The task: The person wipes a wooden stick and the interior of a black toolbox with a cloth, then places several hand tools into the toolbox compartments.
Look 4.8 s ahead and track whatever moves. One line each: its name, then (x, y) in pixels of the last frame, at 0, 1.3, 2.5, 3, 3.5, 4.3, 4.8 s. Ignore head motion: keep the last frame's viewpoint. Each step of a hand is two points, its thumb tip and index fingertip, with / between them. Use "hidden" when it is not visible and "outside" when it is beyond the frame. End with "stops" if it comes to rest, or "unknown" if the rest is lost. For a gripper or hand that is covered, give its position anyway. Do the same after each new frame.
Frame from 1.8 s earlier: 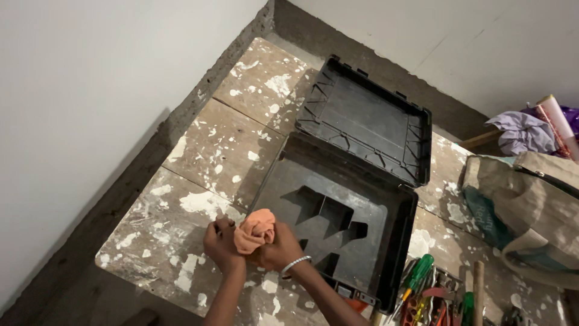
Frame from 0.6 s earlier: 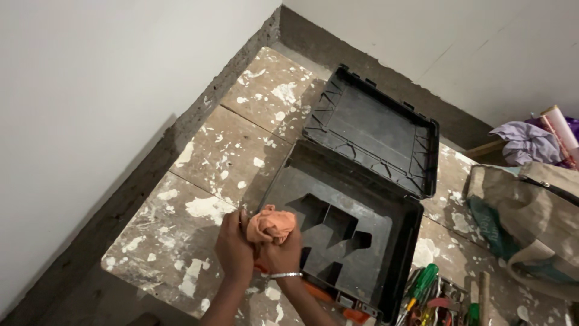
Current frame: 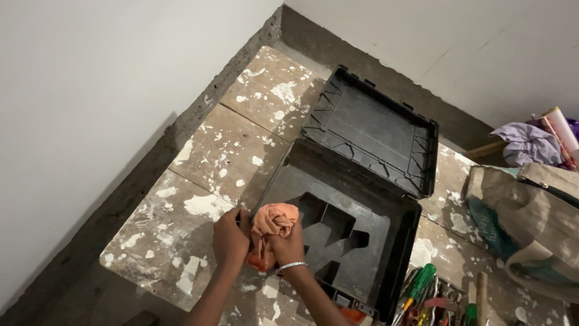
orange cloth: (272, 225) (292, 143) (298, 148) (295, 147) (329, 154) (404, 204) (411, 237)
left hand: (244, 209)/(243, 216) (260, 198)/(257, 195) (261, 197)/(257, 193) stops
right hand: (267, 230)/(276, 211) (293, 156)/(301, 137) (298, 156)/(309, 150) (300, 157)/(294, 140) (332, 162)/(326, 149) (394, 203)/(408, 204) (426, 229)/(412, 233)

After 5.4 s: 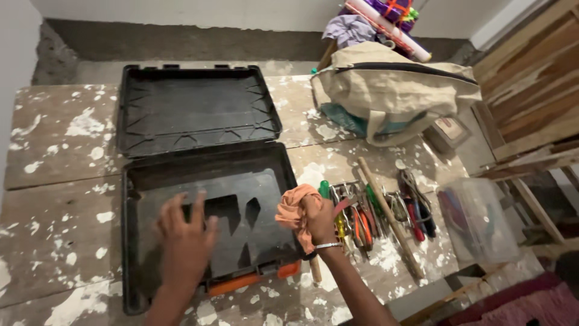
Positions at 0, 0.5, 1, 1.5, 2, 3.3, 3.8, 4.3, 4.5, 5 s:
orange cloth: (296, 210) (319, 209) (359, 191) (343, 167) (328, 151) (315, 155) stops
left hand: (215, 221)/(201, 193) (314, 221)/(316, 199) (352, 193)/(354, 187) (351, 170)/(339, 155) (342, 159)/(327, 140) (367, 188)/(366, 166) (406, 215)/(408, 195) (418, 209)/(414, 197) (411, 204)/(406, 196) (409, 202)/(405, 196)
right hand: (304, 197)/(298, 206) (324, 200)/(330, 182) (377, 185)/(377, 169) (362, 175)/(363, 150) (345, 171)/(348, 150) (398, 190)/(399, 185) (430, 214)/(432, 208) (438, 209)/(450, 197) (428, 202)/(438, 191) (428, 199)/(433, 193)

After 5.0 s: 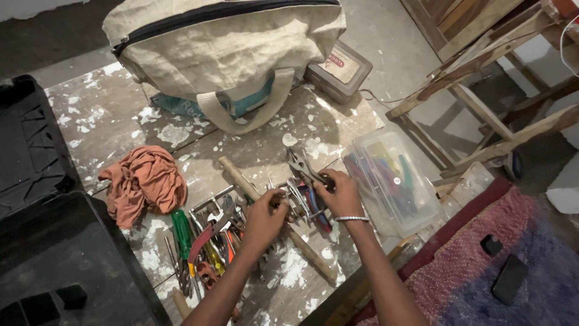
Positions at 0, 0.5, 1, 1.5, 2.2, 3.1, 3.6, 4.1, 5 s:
bare metal pliers: (307, 169) (311, 172) (297, 181) (273, 194) (205, 202) (80, 229) (80, 232) (81, 242) (83, 235)
left hand: (285, 201)/(283, 192) (282, 197)/(284, 193) (288, 192)/(289, 184) (265, 190)/(272, 198) (199, 218)/(204, 218) (74, 244)/(71, 236) (78, 238)/(68, 233) (89, 241)/(66, 246) (51, 252)/(38, 248)
right hand: (315, 184)/(321, 173) (322, 186)/(323, 184) (310, 187)/(307, 186) (297, 188)/(294, 187) (210, 212)/(208, 212) (55, 236)/(56, 233) (53, 233)/(45, 227) (51, 241)/(36, 237) (83, 236)/(73, 230)

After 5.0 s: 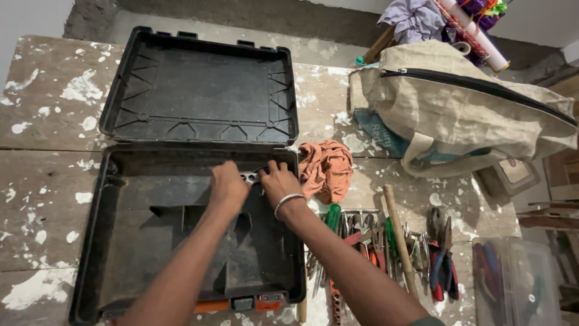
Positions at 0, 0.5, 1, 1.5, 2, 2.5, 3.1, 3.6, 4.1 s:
bare metal pliers: (250, 177) (254, 172) (264, 172) (252, 172) stops
blue-handled needle-nose pliers: (444, 253) (444, 253) (444, 253) (444, 253) (444, 253) (453, 249) (441, 245) (452, 242) (412, 203)
left hand: (246, 180)/(238, 172) (243, 175)/(240, 173) (258, 175)/(255, 161) (303, 175)/(297, 158) (403, 221)/(403, 200) (456, 270)/(451, 251) (453, 267)/(444, 253) (455, 258)/(446, 244) (404, 219)/(402, 209)
right hand: (270, 182)/(264, 173) (276, 179)/(273, 172) (275, 182)/(270, 165) (308, 182)/(313, 161) (416, 230)/(429, 216) (446, 268)/(468, 264) (440, 266)/(455, 260) (444, 259)/(463, 257) (406, 227)/(435, 215)

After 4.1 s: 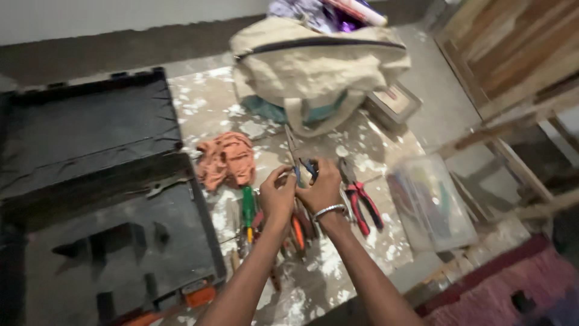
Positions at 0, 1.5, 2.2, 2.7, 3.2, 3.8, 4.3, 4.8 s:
blue-handled needle-nose pliers: (297, 160) (185, 196) (186, 197) (189, 209) stops
left hand: (292, 176)/(290, 169) (179, 211)/(170, 208) (181, 213)/(174, 206) (235, 179)/(236, 171) (348, 202)/(347, 194) (356, 212)/(353, 206) (359, 213)/(355, 202) (362, 206)/(355, 199)
right hand: (292, 181)/(311, 162) (180, 215)/(191, 203) (188, 210)/(194, 206) (233, 189)/(233, 173) (354, 203)/(365, 192) (357, 226)/(377, 204) (357, 227)/(375, 204) (361, 220)/(383, 200)

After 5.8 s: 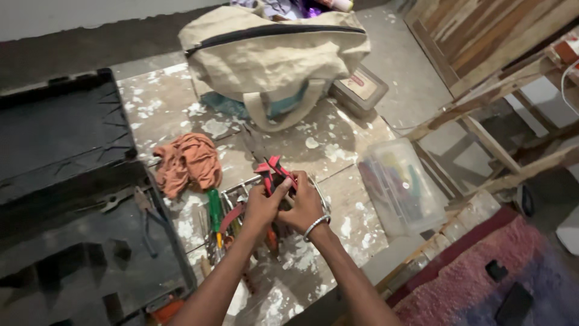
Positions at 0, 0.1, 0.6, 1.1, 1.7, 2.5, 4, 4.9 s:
red and black combination pliers: (270, 167) (259, 167) (194, 182) (102, 218) (66, 224) (87, 187) (144, 203) (148, 211)
left hand: (288, 183)/(288, 189) (277, 183)/(280, 187) (200, 192)/(202, 187) (96, 225)/(40, 197) (17, 239)/(5, 211) (50, 193)/(45, 189) (147, 209)/(139, 207) (147, 216)/(140, 222)
right hand: (274, 205)/(291, 176) (262, 208)/(280, 175) (207, 231)/(220, 189) (140, 256)/(137, 212) (119, 248)/(100, 209) (107, 228)/(118, 187) (139, 238)/(153, 208) (143, 239)/(159, 220)

